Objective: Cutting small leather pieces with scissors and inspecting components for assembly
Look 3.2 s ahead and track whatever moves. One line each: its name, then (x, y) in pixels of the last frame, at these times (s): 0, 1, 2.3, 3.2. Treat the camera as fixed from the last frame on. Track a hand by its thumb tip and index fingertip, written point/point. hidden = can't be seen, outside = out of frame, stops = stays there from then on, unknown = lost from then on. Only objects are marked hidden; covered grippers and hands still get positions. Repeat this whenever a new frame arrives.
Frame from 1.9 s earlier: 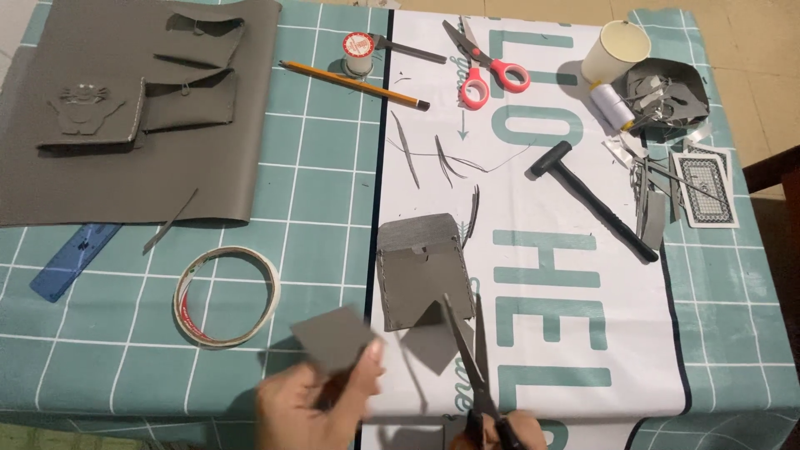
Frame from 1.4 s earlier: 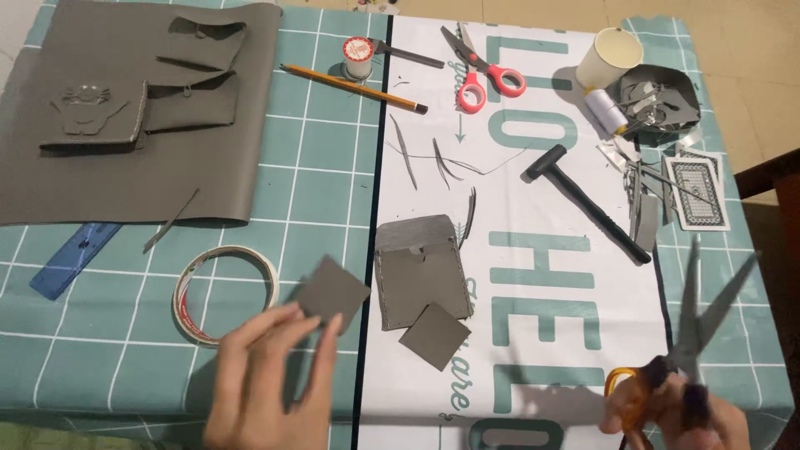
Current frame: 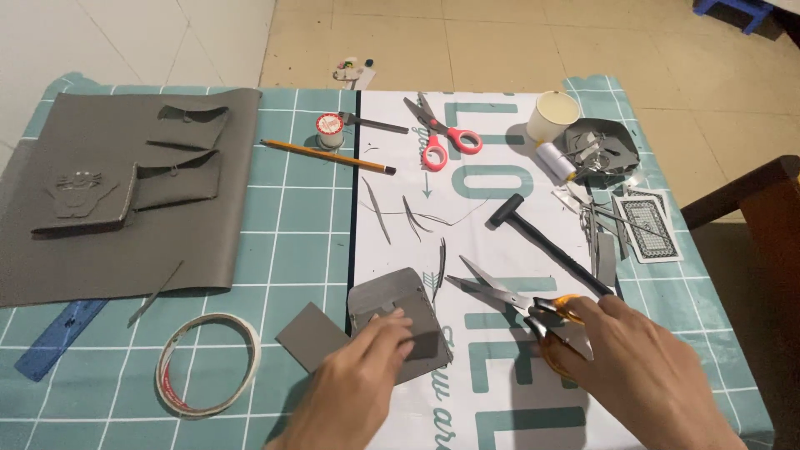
small gray leather square: (414, 330) (353, 245) (372, 245) (363, 238)
orange-handled scissors: (535, 312) (547, 313) (525, 299) (518, 300)
left hand: (409, 351)/(411, 330) (353, 244)/(307, 279) (371, 256)/(381, 253) (365, 254)/(370, 247)
right hand: (541, 342)/(559, 315) (524, 353)/(509, 335) (540, 337)/(552, 307) (552, 328)/(562, 305)

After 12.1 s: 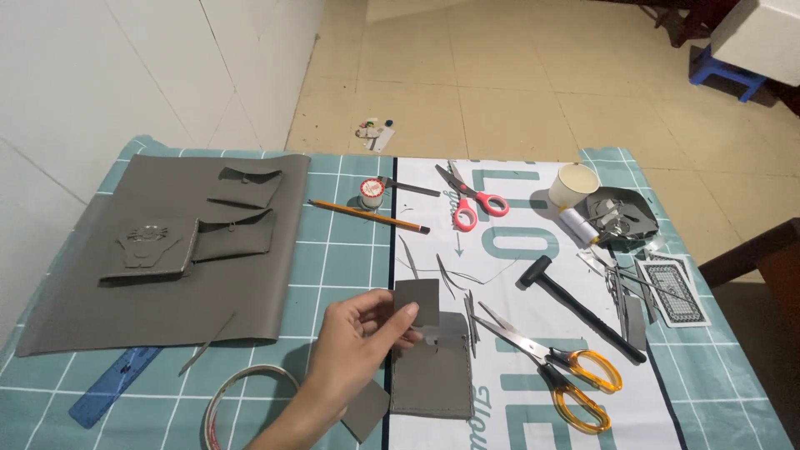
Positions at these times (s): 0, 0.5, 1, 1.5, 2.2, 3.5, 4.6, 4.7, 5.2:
small gray leather square: (416, 302) (445, 292) (449, 307) (447, 309) (424, 297) (437, 369) (438, 377) stops
left hand: (414, 306)/(414, 311) (444, 300)/(440, 308) (447, 305)/(447, 321) (449, 311)/(449, 322) (424, 303)/(420, 267) (442, 402)/(431, 349) (425, 405)/(425, 362) stops
right hand: (732, 213)/(738, 183) (523, 265)/(516, 253) (478, 309)/(472, 301) (473, 308)/(473, 315) (567, 252)/(567, 245) (540, 308)/(537, 304) (477, 401)/(454, 380) stops

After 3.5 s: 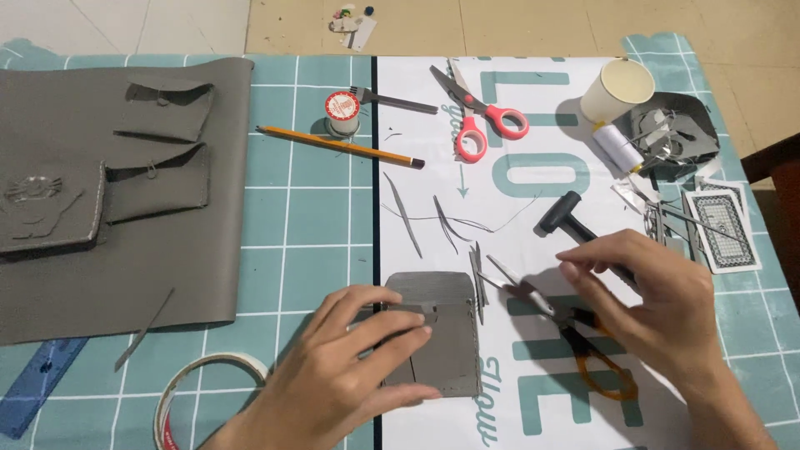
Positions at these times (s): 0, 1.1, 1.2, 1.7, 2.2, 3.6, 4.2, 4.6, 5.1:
small gray leather square: (431, 346) (433, 355) (432, 354) (432, 355) (432, 357) (429, 359) (431, 361) (434, 305) (419, 254)
orange-handled scissors: (560, 320) (560, 320) (560, 320) (560, 320) (560, 320) (567, 327) (629, 369) (652, 316) (482, 305)
left hand: (439, 396)/(424, 333) (417, 395)/(416, 346) (418, 394)/(415, 348) (418, 395)/(414, 349) (432, 401)/(412, 352) (418, 381)/(413, 346) (423, 379)/(413, 338) (441, 334)/(435, 314) (416, 271)/(400, 252)
right hand: (564, 272)/(562, 267) (482, 396)/(453, 372) (484, 397)/(453, 372) (487, 398)/(454, 373) (485, 396)/(454, 374) (611, 388)/(619, 333) (658, 411)/(647, 393) (622, 346)/(578, 362) (531, 363)/(454, 356)

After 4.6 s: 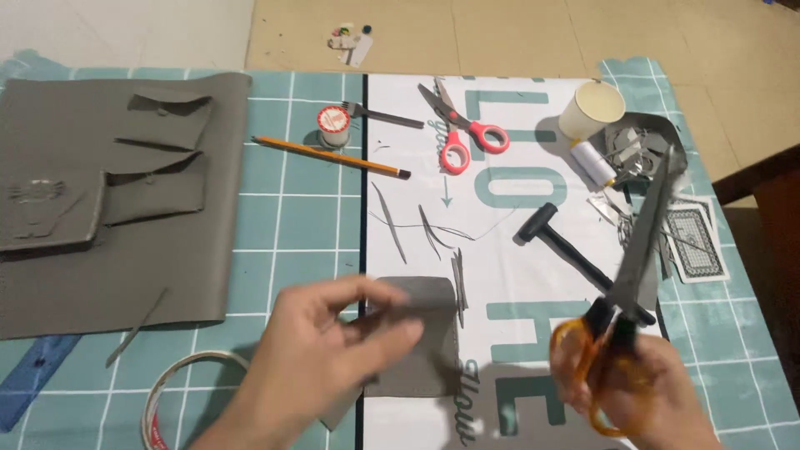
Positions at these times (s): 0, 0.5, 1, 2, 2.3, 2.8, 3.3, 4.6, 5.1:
small gray leather square: (414, 306) (399, 257) (394, 264) (412, 250) (409, 257) (414, 267) (414, 271) (418, 284) (415, 283)
orange-handled scissors: (618, 319) (456, 304) (448, 323) (449, 322) (445, 324) (446, 328) (451, 328) (461, 334) (458, 330)
left hand: (419, 333)/(415, 315) (396, 273)/(382, 255) (404, 284)/(393, 281) (404, 283)/(405, 270) (416, 288)/(406, 301) (429, 299)/(418, 305) (432, 300)/(423, 310) (417, 293)/(415, 318) (418, 295)/(417, 309)
right hand: (591, 348)/(552, 364) (491, 353)/(432, 354) (464, 373)/(431, 377) (459, 379)/(410, 341) (451, 380)/(399, 328) (447, 383)/(415, 355) (457, 379)/(433, 377) (466, 381)/(434, 370) (465, 381)/(440, 370)

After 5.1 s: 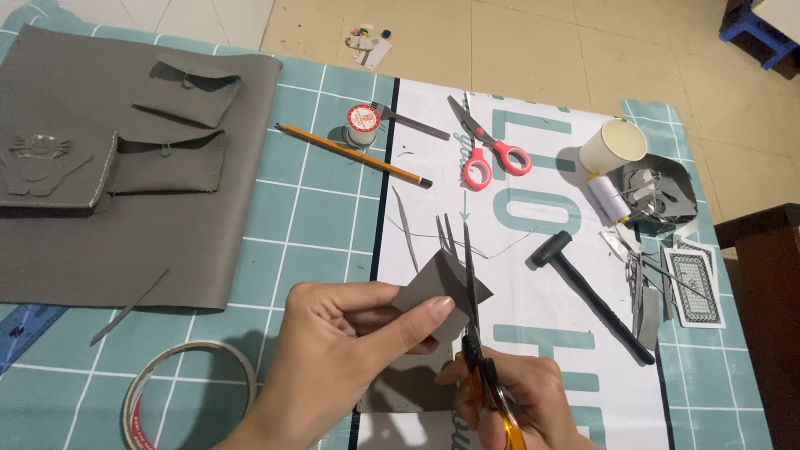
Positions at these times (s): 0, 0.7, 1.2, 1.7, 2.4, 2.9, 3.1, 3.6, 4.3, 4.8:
small gray leather square: (441, 296) (438, 291) (442, 301) (438, 293) (427, 287) (432, 299) (431, 296) (422, 282) (433, 274) (431, 264)
left hand: (445, 309)/(441, 324) (442, 304)/(443, 314) (442, 306)/(447, 314) (439, 300)/(431, 326) (424, 284)/(416, 298) (430, 296)/(423, 309) (428, 293)/(419, 305) (409, 275)/(405, 265) (434, 301)/(436, 309) (425, 286)/(419, 302)
right hand: (490, 406)/(448, 388) (486, 416)/(448, 388) (494, 413)/(446, 391) (488, 413)/(450, 390) (482, 413)/(450, 392) (495, 412)/(452, 393) (489, 407)/(453, 393) (480, 420)/(449, 401) (488, 413)/(449, 391) (485, 424)/(451, 394)

